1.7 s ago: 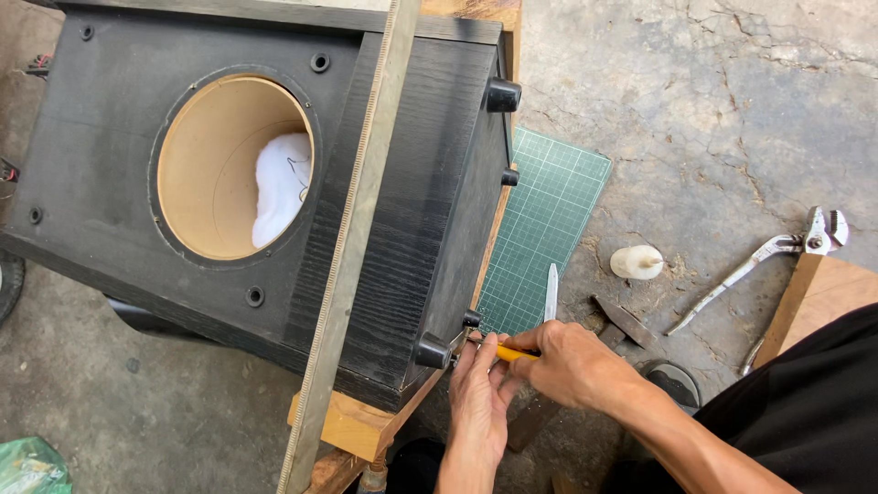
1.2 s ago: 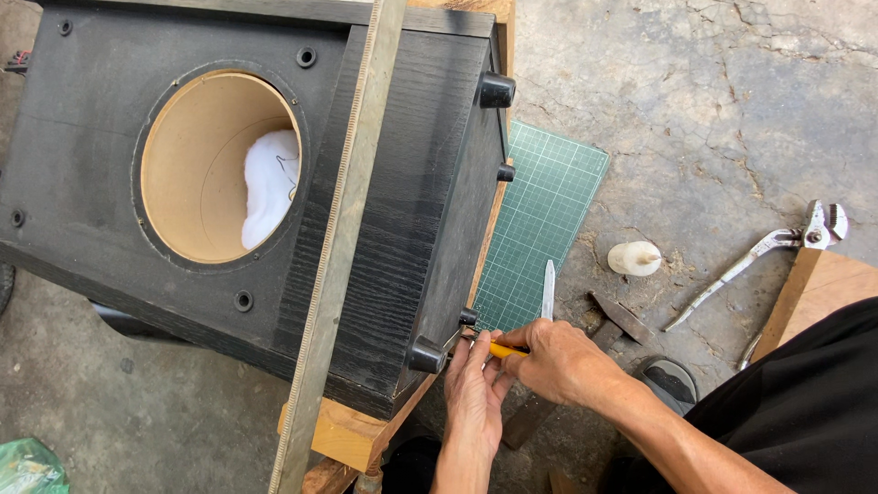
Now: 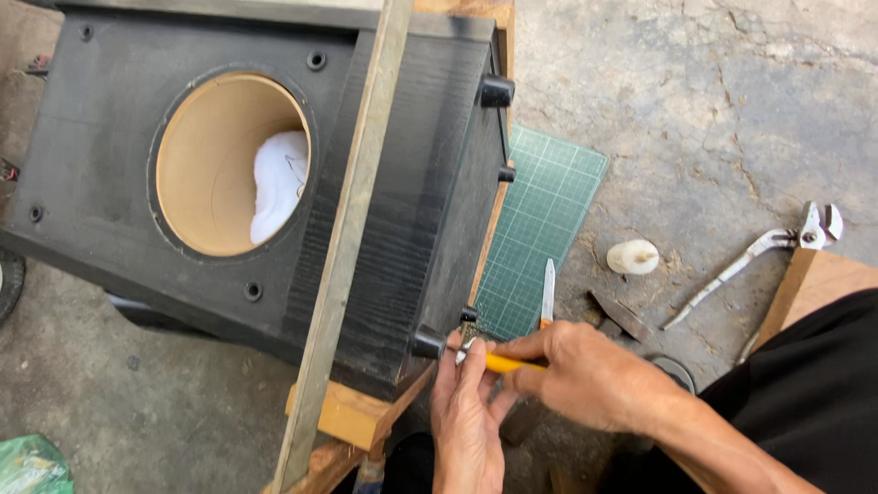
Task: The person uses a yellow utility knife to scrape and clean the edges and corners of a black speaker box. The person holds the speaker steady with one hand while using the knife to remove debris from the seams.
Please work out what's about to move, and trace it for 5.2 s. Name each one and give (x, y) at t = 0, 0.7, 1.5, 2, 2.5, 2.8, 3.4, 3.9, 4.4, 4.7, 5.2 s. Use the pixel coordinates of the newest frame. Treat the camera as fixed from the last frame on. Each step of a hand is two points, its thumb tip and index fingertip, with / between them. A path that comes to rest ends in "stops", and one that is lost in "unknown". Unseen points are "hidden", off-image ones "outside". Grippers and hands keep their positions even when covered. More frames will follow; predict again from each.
yellow utility knife: (502, 364) (506, 345) (499, 354) (505, 351) (497, 348) (501, 360) (506, 354) (500, 353) (501, 364) stops
left hand: (489, 349)/(484, 336) (488, 326)/(490, 322) (474, 333)/(472, 324) (484, 333)/(485, 325) (478, 330)/(476, 330) (476, 340)/(471, 328) (482, 335)/(476, 323) (478, 334)/(477, 326) (473, 343)/(471, 327) (479, 334)/(470, 321) (471, 339)/(467, 324)
right hand: (518, 375)/(492, 369) (512, 347)/(492, 340) (493, 358)/(480, 351) (508, 359)/(486, 353) (501, 352)/(480, 351) (512, 368)/(482, 357) (511, 363)/(487, 351) (504, 360)/(484, 356) (510, 374)/(473, 353) (514, 362)/(480, 348) (508, 368)/(471, 353)

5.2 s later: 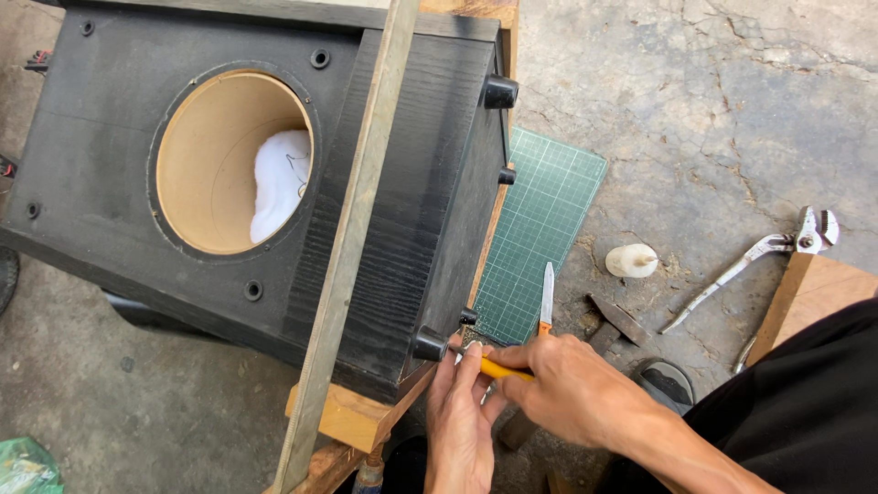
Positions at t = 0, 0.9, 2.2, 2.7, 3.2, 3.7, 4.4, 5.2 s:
yellow utility knife: (498, 370) (497, 363) (505, 369) (507, 370) (503, 365) (509, 361) (512, 358) (511, 373)
left hand: (471, 349)/(467, 333) (474, 341)/(475, 335) (479, 345)/(474, 332) (481, 348)/(476, 329) (478, 342)/(474, 327) (487, 342)/(472, 326) (491, 342)/(471, 324) (488, 362)/(490, 358)
right hand: (509, 378)/(471, 363) (502, 371)/(477, 361) (518, 381)/(481, 361) (521, 384)/(483, 362) (517, 377)/(480, 360) (521, 371)/(489, 358) stops

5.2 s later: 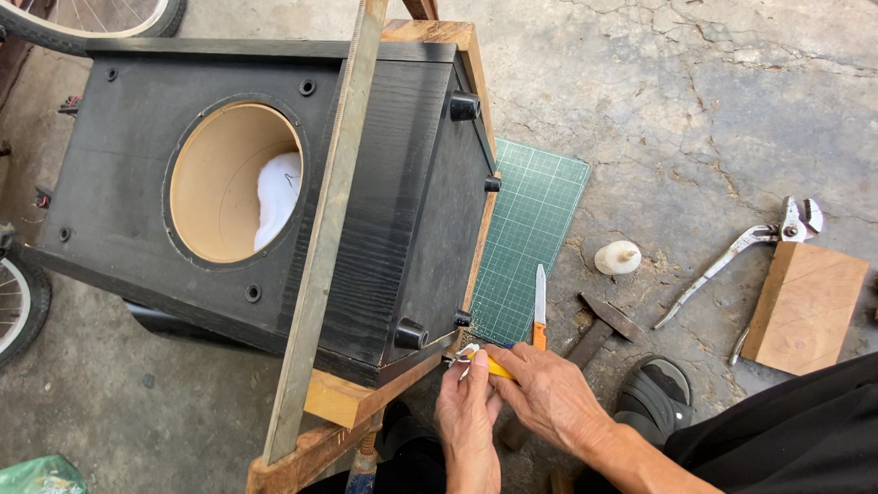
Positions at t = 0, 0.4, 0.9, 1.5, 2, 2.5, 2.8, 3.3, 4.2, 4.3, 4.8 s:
yellow utility knife: (499, 368) (495, 364) (491, 358) (491, 353) (490, 346) (507, 330) (492, 353) stops
left hand: (476, 357)/(480, 355) (475, 355)/(468, 352) (470, 350)/(466, 351) (471, 348)/(472, 349) (475, 341)/(476, 335) (495, 330)/(503, 332) (472, 351)/(479, 358) stops
right hand: (490, 378)/(483, 354) (492, 370)/(478, 352) (491, 368)/(476, 347) (492, 362)/(478, 343) (490, 354)/(478, 337) (513, 341)/(504, 323) (494, 360)/(483, 345) stops

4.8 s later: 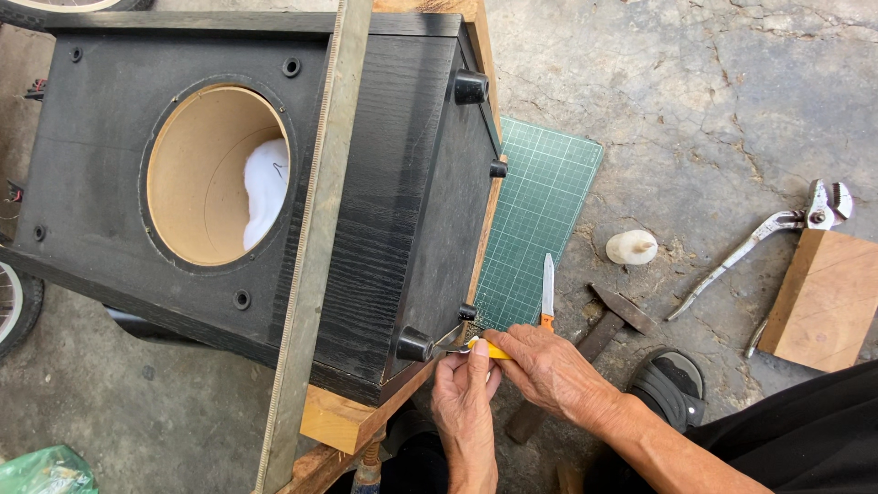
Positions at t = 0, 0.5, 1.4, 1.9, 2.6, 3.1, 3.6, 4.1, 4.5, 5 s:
yellow utility knife: (494, 351) (509, 337) (495, 348) (512, 347) (497, 354) (495, 352) (516, 343) (505, 352) (501, 351) (499, 347)
left hand: (475, 350)/(479, 352) (492, 334)/(502, 339) (477, 348)/(478, 345) (496, 342)/(501, 353) (479, 355)/(481, 354) (477, 350)/(479, 347) (502, 342)/(506, 346) (489, 354)/(491, 345) (484, 353)/(487, 344) (482, 349)/(487, 343)
right hand: (496, 359)/(483, 342) (513, 349)/(507, 334) (494, 357)/(483, 343) (516, 357)/(519, 359) (496, 362)/(485, 345) (494, 359)/(484, 343) (514, 351)/(508, 340) (505, 360)/(493, 345) (501, 359)/(486, 341) (499, 353)/(489, 338)

